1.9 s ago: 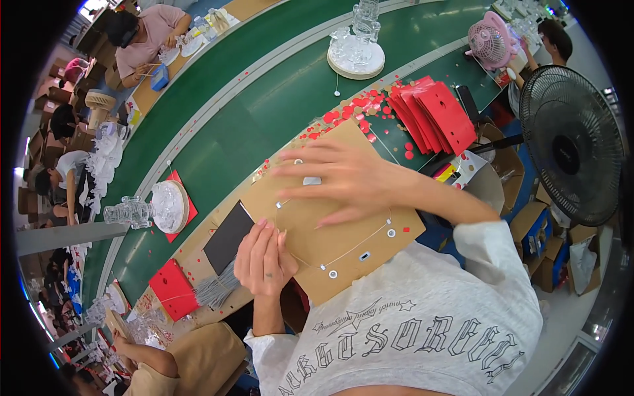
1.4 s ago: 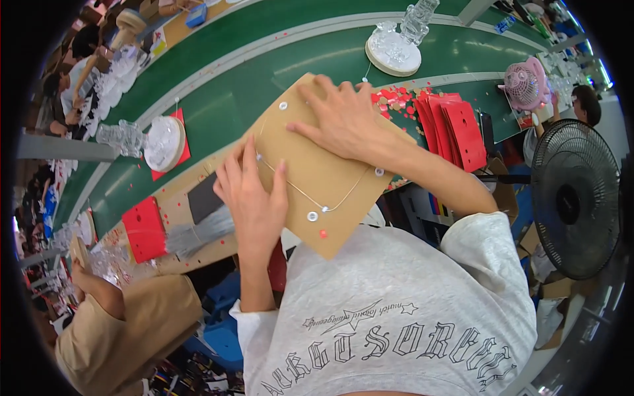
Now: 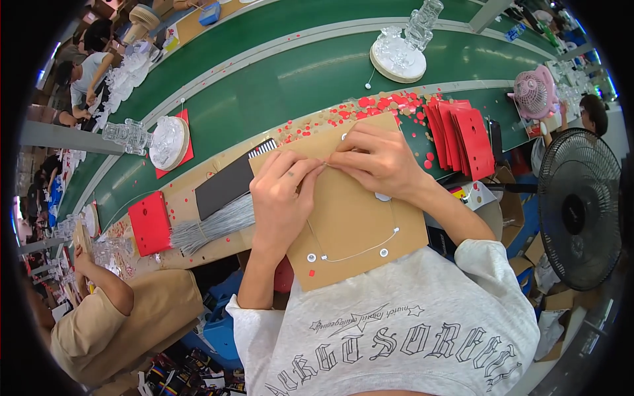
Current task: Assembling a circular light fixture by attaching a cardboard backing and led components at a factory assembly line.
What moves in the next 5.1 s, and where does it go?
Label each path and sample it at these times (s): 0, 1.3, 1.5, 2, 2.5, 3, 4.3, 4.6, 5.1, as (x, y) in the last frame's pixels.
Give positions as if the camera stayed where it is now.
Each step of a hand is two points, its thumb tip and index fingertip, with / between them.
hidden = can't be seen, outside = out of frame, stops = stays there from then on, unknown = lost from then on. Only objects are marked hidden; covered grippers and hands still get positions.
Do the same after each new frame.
red and brown cardboard backing: (342, 203) (350, 196) (355, 200) (348, 192) (350, 192) (351, 188) (313, 89) (285, 81) (289, 85)
round white fixture with clear tower: hidden hidden hidden hidden hidden hidden hidden (311, 64) (276, 67)
thin silver tie wire: (362, 251) (366, 247) (369, 244) (365, 241) (366, 240) (370, 242) (276, 105) hidden hidden
left hand: (315, 167)/(315, 161) (330, 177)/(325, 167) (337, 175)/(329, 168) (316, 166)/(329, 143) (311, 173)/(330, 150) (321, 182)/(336, 158) (211, 169)/(210, 157) (225, 185)/(223, 177) (222, 189)/(222, 181)
right hand: (342, 166)/(333, 157) (335, 155)/(339, 150) (337, 147)/(340, 146) (337, 164)/(344, 149) (339, 159)/(349, 150) (343, 155)/(350, 128) (342, 115)/(342, 90) (312, 56)/(313, 51) (277, 26)/(273, 20)

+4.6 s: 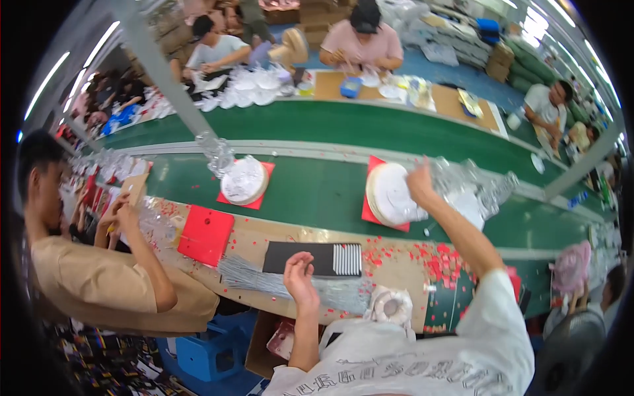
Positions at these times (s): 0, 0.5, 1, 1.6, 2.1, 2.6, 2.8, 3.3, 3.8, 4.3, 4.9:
red and brown cardboard backing: (380, 196) (389, 210) stops
round white fixture with clear tower: (406, 191) (391, 190) (401, 202) stops
round white fixture with clear tower: (480, 202) (480, 202) (470, 213) (330, 286) (388, 302) (427, 283) (428, 282) (410, 288) (425, 289) (420, 292) (422, 274)
left hand: (297, 262)/(298, 254) (291, 263)/(295, 256) (352, 266)/(355, 257) (300, 283)/(321, 264) (353, 298)/(352, 269) (347, 278)/(371, 277) (384, 326)/(391, 330) (380, 295)/(367, 299) (385, 306)/(376, 315) (376, 298)/(370, 298) (391, 299)/(384, 267)
right hand: (411, 186)/(413, 182) (408, 157)/(408, 150) (483, 197)/(492, 179) (430, 312)/(434, 291) (440, 288)/(443, 277) (414, 335)/(415, 314) (416, 334)/(416, 313) (409, 346)/(409, 325) (426, 344)/(429, 328) (426, 346)/(431, 333) (494, 300)/(509, 299)

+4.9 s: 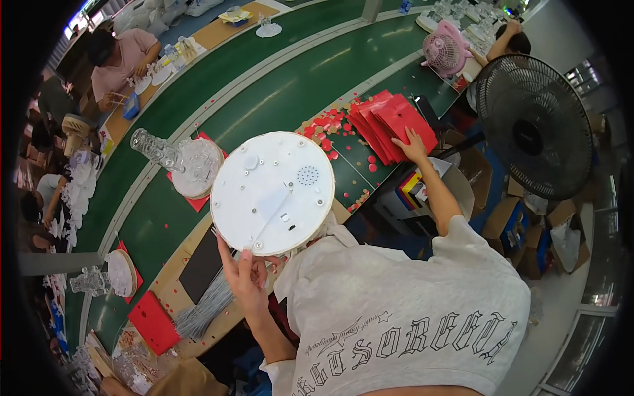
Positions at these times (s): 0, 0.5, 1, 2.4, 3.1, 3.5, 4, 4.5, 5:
round white fixture with clear tower: (272, 193) (282, 193) (241, 233) hidden hidden hidden hidden hidden hidden
red and brown cardboard backing: (408, 124) (417, 106) (294, 182) (300, 212) (308, 212) (311, 207) (299, 198) (303, 194) (299, 171)
left hand: (243, 252)/(221, 230) (263, 245)/(236, 225) (254, 261)/(233, 241) (263, 231)/(232, 198) (270, 229)/(240, 199) (265, 225)/(246, 201) (313, 257)/(250, 215) (314, 252)/(285, 209) (315, 211)/(309, 187)
right hand: (385, 138)/(401, 124) (426, 103)/(425, 97) (334, 137)/(323, 130) (336, 182)/(330, 136) (334, 179)/(314, 146) (352, 182)/(336, 150) (366, 204)/(344, 177) (369, 215)/(350, 187) (322, 276)/(311, 275)

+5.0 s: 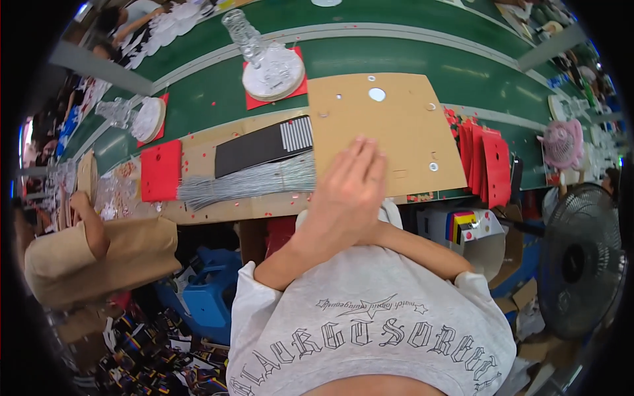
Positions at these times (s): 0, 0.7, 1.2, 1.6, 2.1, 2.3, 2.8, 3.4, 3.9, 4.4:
red and brown cardboard backing: (384, 136) (365, 134) (378, 128) (374, 127) (377, 128) (373, 138) (374, 148) (375, 147) stops
thin silver tie wire: hidden hidden hidden hidden hidden hidden hidden (514, 175) (514, 177) (525, 196)
left hand: (371, 180)/(382, 155) (389, 194)/(409, 165) (396, 186)/(412, 157) (399, 183)/(403, 162) (391, 197)/(410, 164) (381, 204)/(398, 177) (375, 218)/(407, 180) (375, 220)/(408, 183) (376, 217)/(414, 183) (376, 215)/(415, 183)
right hand: (327, 236)/(319, 228) (314, 169)/(311, 163) (318, 169)/(316, 165) (318, 172)/(314, 169) (375, 194)/(371, 186) (456, 174)/(449, 175) (539, 158)/(534, 152) (441, 181)/(432, 170) (451, 193)/(435, 176) (448, 199)/(434, 177)

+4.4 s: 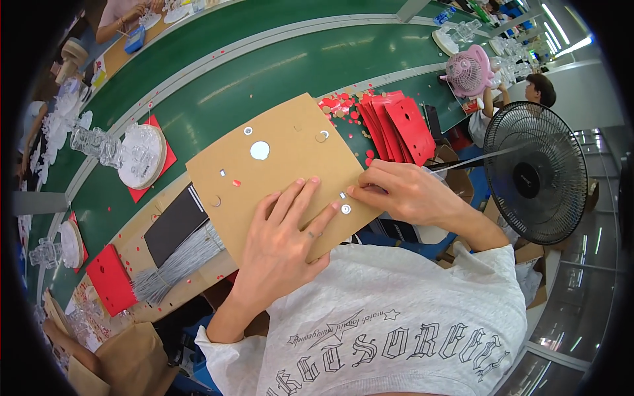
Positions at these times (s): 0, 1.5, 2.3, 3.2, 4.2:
red and brown cardboard backing: (282, 183) (290, 181) (291, 180) (306, 173) (319, 168)
thin silver tie wire: (456, 165) (447, 144) (445, 149) (430, 155) (408, 156)
left hand: (316, 251)/(338, 207) (317, 253)/(340, 211) (319, 253)/(342, 210) (346, 198)/(342, 184) (308, 210)/(301, 211)
right hand: (378, 201)/(354, 190) (375, 199)/(356, 193) (375, 203)/(358, 192) (371, 218)/(358, 179) (347, 194)/(329, 196)

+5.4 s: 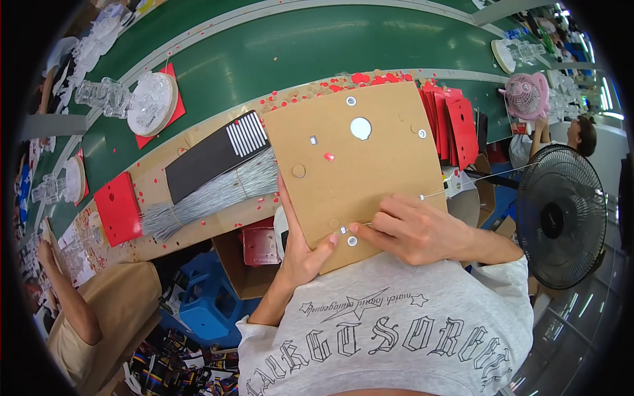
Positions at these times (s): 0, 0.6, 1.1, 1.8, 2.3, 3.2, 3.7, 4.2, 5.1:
red and brown cardboard backing: (357, 173) (359, 170) (364, 168) (367, 163) (367, 158) (365, 156) (377, 155) (381, 155) (382, 148)
thin silver tie wire: (446, 191) (444, 188) (451, 182) (451, 179) (451, 175) (452, 176) (460, 175) (460, 173) (444, 172)
left hand: (332, 238)/(280, 174) (333, 233)/(279, 170) (338, 232)/(284, 167) (345, 231)/(291, 164) (348, 219)/(306, 162) (343, 207)/(326, 206) (340, 168)/(333, 144) (344, 211)/(344, 186) (326, 218)/(341, 167)
right hand: (385, 241)/(354, 222) (380, 236)/(358, 218) (397, 230)/(378, 211) (396, 224)/(376, 206) (383, 219)/(370, 206) (376, 229)/(361, 208) (404, 215)/(400, 194) (394, 212)/(392, 196) (391, 204)/(388, 191)

